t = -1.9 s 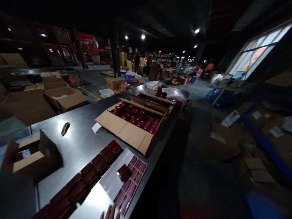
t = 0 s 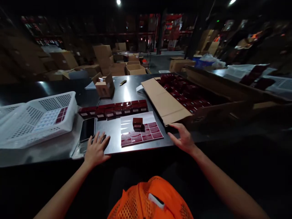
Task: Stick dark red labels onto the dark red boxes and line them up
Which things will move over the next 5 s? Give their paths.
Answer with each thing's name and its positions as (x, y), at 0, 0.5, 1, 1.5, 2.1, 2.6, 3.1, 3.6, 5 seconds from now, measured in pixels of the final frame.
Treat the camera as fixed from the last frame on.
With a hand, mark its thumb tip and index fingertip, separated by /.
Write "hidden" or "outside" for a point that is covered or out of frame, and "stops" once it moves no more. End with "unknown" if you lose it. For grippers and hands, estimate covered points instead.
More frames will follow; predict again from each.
dark red box: (138, 123) (139, 122) (144, 119) (135, 114) (143, 114) (141, 117) (143, 117) (141, 116) (150, 110)
left hand: (109, 151)/(111, 136) (107, 133)/(109, 130) (127, 129)/(124, 124) (136, 117)/(133, 107) (140, 119)/(137, 108) (137, 118)/(137, 110) (139, 120)/(138, 109) (138, 117)/(138, 111) (144, 130)/(143, 119)
right hand: (171, 133)/(171, 126) (141, 124)/(140, 117) (146, 122)/(148, 115) (136, 119)/(139, 106) (141, 117)/(145, 111) (139, 119)/(142, 111) (143, 119)/(141, 109) (143, 118)/(144, 111) (152, 111)/(151, 105)

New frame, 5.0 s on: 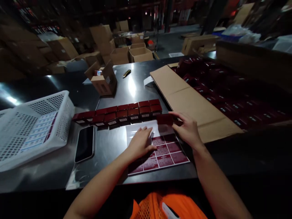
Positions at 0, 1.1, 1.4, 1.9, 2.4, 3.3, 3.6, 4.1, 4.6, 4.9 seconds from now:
dark red box: (165, 120) (84, 113) (81, 120) (86, 123) stops
sheet of dark red labels: (154, 147) (154, 147) (154, 147) (154, 147) (154, 147) (149, 151) (150, 154) (151, 150) stops
black smartphone: (85, 144) (78, 139) (72, 150) (56, 153) (40, 150) hidden hidden (49, 148) stops
left hand: (156, 148)/(154, 130) (95, 139)/(72, 139) (83, 154)/(60, 151) (62, 161)/(57, 154) (51, 154)/(36, 152) (152, 154)/(151, 134) (148, 157)/(151, 136) (150, 159)/(150, 132) (150, 154)/(149, 139) (149, 155)/(148, 138)
right hand: (170, 123)/(168, 114) (85, 117)/(83, 110) (84, 123)/(77, 117) (88, 131)/(80, 117) (118, 145)/(110, 130) (170, 153)/(167, 140) (210, 132)/(208, 119) (169, 147)/(164, 134) (160, 145)/(158, 137) (160, 145)/(160, 143)

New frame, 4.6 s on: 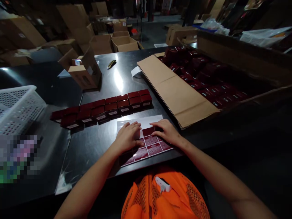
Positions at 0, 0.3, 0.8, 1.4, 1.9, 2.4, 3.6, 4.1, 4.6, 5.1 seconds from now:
dark red box: hidden hidden hidden hidden hidden hidden (137, 122) (137, 122) (148, 119) (146, 127)
dark red box: (146, 100) (146, 100) (146, 100) (146, 100) (146, 100) (146, 100) (146, 100) (146, 100) (146, 100) (147, 107)
dark red label: (148, 132) (148, 132) (149, 133) (158, 127) (242, 40) (258, 19) (151, 91) (151, 93) (147, 102) (147, 105)
left hand: (144, 143)/(142, 129) (143, 144)/(141, 128) (143, 144)/(142, 130) (141, 143)/(140, 128) (143, 145)/(140, 127) (144, 147)/(143, 127) (136, 127)/(133, 117) (133, 129)/(133, 115) (145, 142)/(133, 115) (138, 134)/(140, 126)
right hand: (152, 133)/(150, 126) (153, 132)/(152, 131) (155, 128)/(152, 129) (157, 137)/(156, 139) (208, 74)/(234, 48) (208, 67)/(253, 28) (142, 131)/(153, 95) (142, 136)/(152, 95) (152, 110)/(145, 102) (147, 114)/(144, 110)

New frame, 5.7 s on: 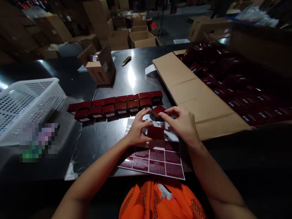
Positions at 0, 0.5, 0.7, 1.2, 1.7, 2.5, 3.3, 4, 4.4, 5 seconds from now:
dark red box: (156, 132) (159, 128) (160, 128) (161, 122) (142, 122) (145, 123) (145, 127) (145, 127) (150, 127) (150, 128)
dark red box: (157, 113) (159, 113) (160, 113) (161, 108) stops
dark red label: (158, 110) (160, 112) (161, 112) (186, 85) (164, 85) (169, 91) (170, 91) (165, 103) (155, 128) (152, 128)
left hand: (154, 139)/(154, 127) (159, 136)/(160, 124) (161, 135)/(161, 123) (161, 129)/(158, 120) (146, 132)/(137, 109) (146, 129)/(142, 117) (143, 131)/(145, 120) (148, 133)/(144, 118) (146, 130)/(147, 120) (145, 131)/(148, 121)
right hand: (160, 112)/(163, 113) (169, 111)/(169, 112) (171, 110)/(171, 112) (184, 105)/(195, 87) (147, 129)/(167, 91) (148, 130)/(168, 99) (155, 135)/(175, 100) (161, 131)/(173, 104) (158, 125)/(159, 123) (155, 124)/(156, 125)

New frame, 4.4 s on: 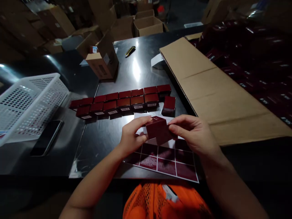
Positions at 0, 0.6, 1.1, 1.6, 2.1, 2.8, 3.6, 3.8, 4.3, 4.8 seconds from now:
dark red label: (162, 131) (159, 130) (158, 130) (159, 132) (159, 128) (160, 127) (158, 125) (156, 123) hidden hidden
dark red label: (183, 148) (183, 148) (183, 148) (183, 148) (183, 148) (182, 143) (186, 150) (230, 140) (171, 93) (182, 118)
left hand: (151, 132)/(152, 120) (151, 132)/(153, 122) (152, 132)/(154, 122) (161, 141)/(157, 126) (164, 140)/(158, 125) (164, 140)/(158, 124) (164, 138)/(159, 123) (162, 137)/(158, 121) (154, 131)/(151, 115) (159, 137)/(151, 119)
right hand: (167, 129)/(168, 125) (162, 126)/(163, 126) (163, 126)/(164, 127) (188, 135)/(199, 117) (186, 141)/(182, 134) (190, 146)/(184, 144) (199, 153)/(194, 153) (223, 156)/(250, 146) (162, 132)/(176, 104) (187, 117)/(189, 113)

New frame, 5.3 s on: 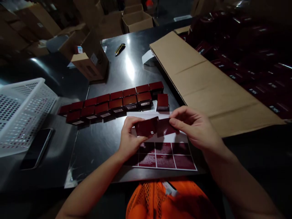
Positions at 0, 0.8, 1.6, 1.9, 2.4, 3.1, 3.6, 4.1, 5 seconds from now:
dark red box: (146, 127) (154, 134) (154, 133) (154, 134) (156, 132) (142, 120) (191, 101) (165, 109) (142, 118)
dark red box: (163, 102) (163, 102) (163, 102) (163, 102) (163, 102) (163, 102) (163, 102) (161, 100) (159, 96)
sheet of dark red labels: (156, 142) (156, 142) (156, 142) (156, 142) (156, 142) (156, 142) (156, 142) (152, 155) (155, 154)
dark red label: (167, 127) (156, 133) (154, 133) (154, 134) (157, 133) (136, 126) hidden hidden hidden
left hand: (150, 133)/(143, 121) (155, 138)/(153, 125) (155, 139)/(153, 126) (155, 139)/(153, 125) (154, 138)/(154, 125) (146, 132)/(141, 114) (161, 154)/(156, 136) (156, 144)/(148, 116) (146, 124)/(137, 112)
right hand: (167, 119)/(171, 119) (159, 125)/(162, 127) (159, 126)/(161, 127) (159, 126)/(161, 127) (160, 126)/(170, 106) (152, 140)/(146, 109) (193, 107)/(189, 94) (168, 125)/(164, 114) (156, 104)/(154, 95)

